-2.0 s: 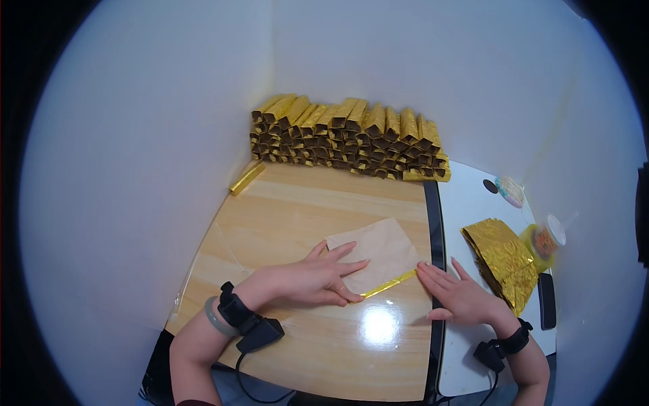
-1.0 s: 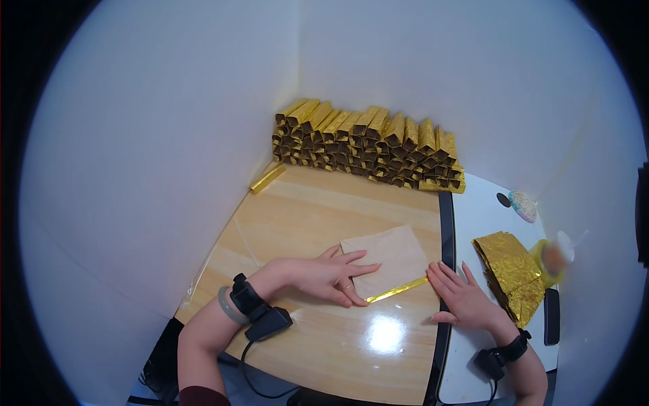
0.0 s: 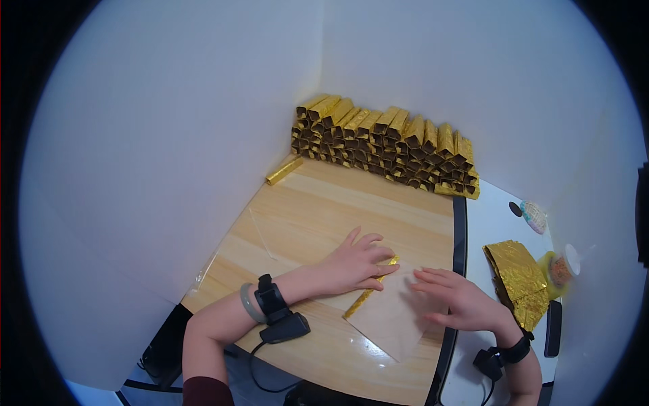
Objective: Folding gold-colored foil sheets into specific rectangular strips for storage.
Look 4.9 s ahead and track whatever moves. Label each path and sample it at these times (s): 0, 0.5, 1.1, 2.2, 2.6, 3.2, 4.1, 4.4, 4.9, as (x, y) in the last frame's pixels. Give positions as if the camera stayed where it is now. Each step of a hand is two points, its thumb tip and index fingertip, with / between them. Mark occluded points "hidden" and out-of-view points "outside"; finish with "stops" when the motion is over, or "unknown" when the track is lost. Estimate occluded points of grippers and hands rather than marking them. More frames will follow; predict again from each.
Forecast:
gold foil sheet with tan backing: (392, 310) (401, 274) (400, 272) (399, 270) (401, 269) (400, 266) stops
left hand: (379, 290)/(395, 268) (391, 317)/(395, 295) (390, 316)/(388, 309) (392, 316)/(411, 306) (401, 315)/(392, 304) (388, 310)/(381, 304) (353, 316)/(367, 305) (339, 317)/(366, 306) (336, 310)/(367, 298)
right hand: (421, 323)/(410, 289) (424, 311)/(429, 287) (425, 310)/(431, 302) (425, 301)/(437, 297) (444, 292)/(448, 283) (416, 354)/(421, 295) (412, 336)/(425, 280) (381, 366)/(381, 303) (431, 335)/(441, 284)

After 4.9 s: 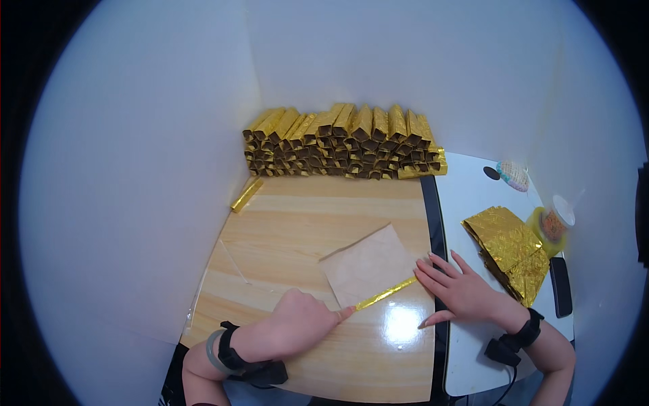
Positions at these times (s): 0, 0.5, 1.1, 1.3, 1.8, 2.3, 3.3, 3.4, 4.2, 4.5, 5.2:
gold foil sheet with tan backing: (369, 267) (376, 252) (375, 255) (375, 256) (370, 250) (376, 247) (381, 258) stops
left hand: (319, 321)/(348, 303) (366, 305)/(380, 287) (366, 303)/(365, 292) (367, 306)/(364, 293) (352, 288)/(354, 286) (350, 287)/(355, 283) (360, 297)/(358, 293) (361, 297)/(359, 293) (359, 298)/(374, 287) (364, 307)/(391, 290) (366, 307)/(382, 287)
right hand: (424, 325)/(423, 271) (367, 347)/(383, 294) (424, 285)/(415, 269) (421, 286)/(413, 264) (416, 289)/(409, 268) (423, 276)/(416, 268) (416, 290)/(421, 284) (416, 290)/(420, 283) (418, 286)/(419, 277) (420, 303)/(407, 285) (427, 301)/(419, 280)

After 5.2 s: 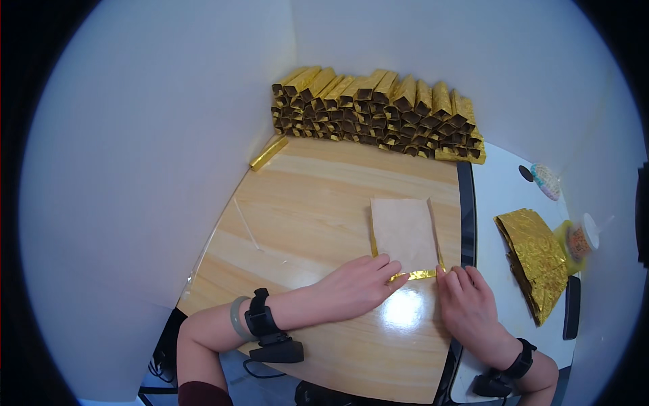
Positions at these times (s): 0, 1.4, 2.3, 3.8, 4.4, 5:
gold foil sheet with tan backing: (406, 238) (405, 239) (405, 237) (425, 256) (429, 264) (426, 265)
left hand: (385, 291)/(406, 273) (383, 288)/(388, 281) (379, 288)/(403, 275) (382, 280)/(374, 244) (389, 289)/(384, 240) (388, 299)/(382, 241)
right hand: (449, 295)/(445, 271) (442, 279)/(446, 273) (442, 294)/(432, 271) (410, 323)/(400, 304) (398, 324)/(391, 308) (386, 305)/(399, 242)

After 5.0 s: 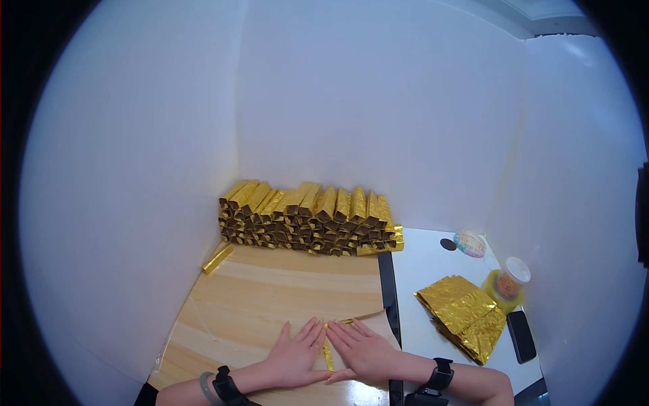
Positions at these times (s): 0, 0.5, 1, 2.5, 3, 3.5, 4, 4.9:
gold foil sheet with tan backing: (359, 343) (355, 345) (358, 344) (337, 336) (341, 340) (343, 345) (336, 340) (343, 332)
left hand: (332, 374)/(319, 329) (335, 376)/(320, 327) (334, 374)/(322, 327) (305, 341)/(318, 312) (307, 336)/(316, 329) (319, 342)/(327, 323) (340, 387)/(331, 372) (329, 376)/(326, 367)
right hand: (329, 379)/(332, 328) (355, 369)/(364, 319) (368, 366)/(378, 316) (373, 355)/(371, 343) (385, 361)/(379, 353) (381, 363)/(377, 356) (383, 363)/(375, 355) (391, 357)/(381, 351)

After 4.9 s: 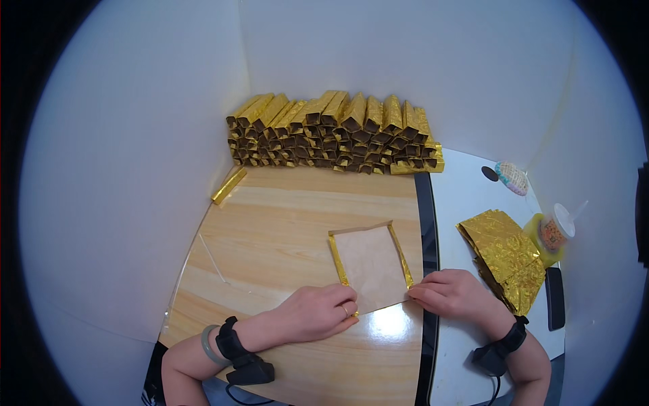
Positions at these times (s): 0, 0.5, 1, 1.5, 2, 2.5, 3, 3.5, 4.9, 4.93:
left hand: (353, 321)/(350, 310) (356, 315)/(355, 303) (361, 317)/(356, 302) (356, 310)/(354, 304) (352, 302)/(350, 296) (353, 310)/(378, 298) (352, 314)/(362, 305) (324, 287)/(338, 274) (340, 303)/(340, 300) (339, 302)/(339, 299)
right hand: (424, 301)/(413, 293) (418, 293)/(413, 287) (415, 290)/(416, 284) (412, 294)/(414, 289) (408, 289)/(412, 284) (414, 307)/(403, 287) (420, 306)/(405, 288) (395, 336)/(381, 309) (416, 294)/(410, 275) (415, 295)/(410, 279)

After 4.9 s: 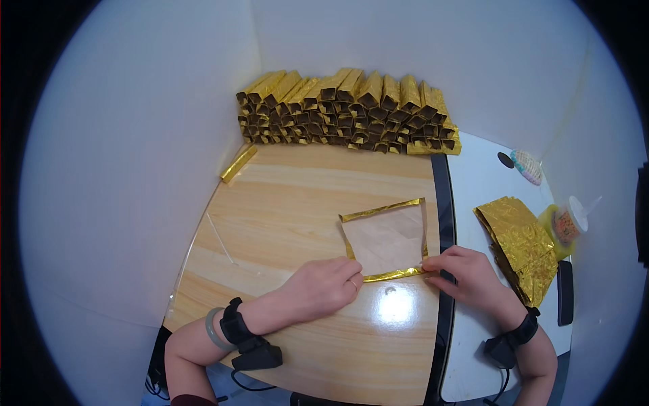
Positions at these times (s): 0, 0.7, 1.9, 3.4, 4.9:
left hand: (352, 285)/(353, 282) (356, 285)/(357, 280) (358, 282)/(354, 278) (353, 280)/(375, 274) (345, 281)/(385, 283)
right hand: (431, 281)/(426, 263) (430, 279)/(423, 274) (418, 281)/(422, 275) (425, 280)/(398, 275) (425, 277)/(429, 269)

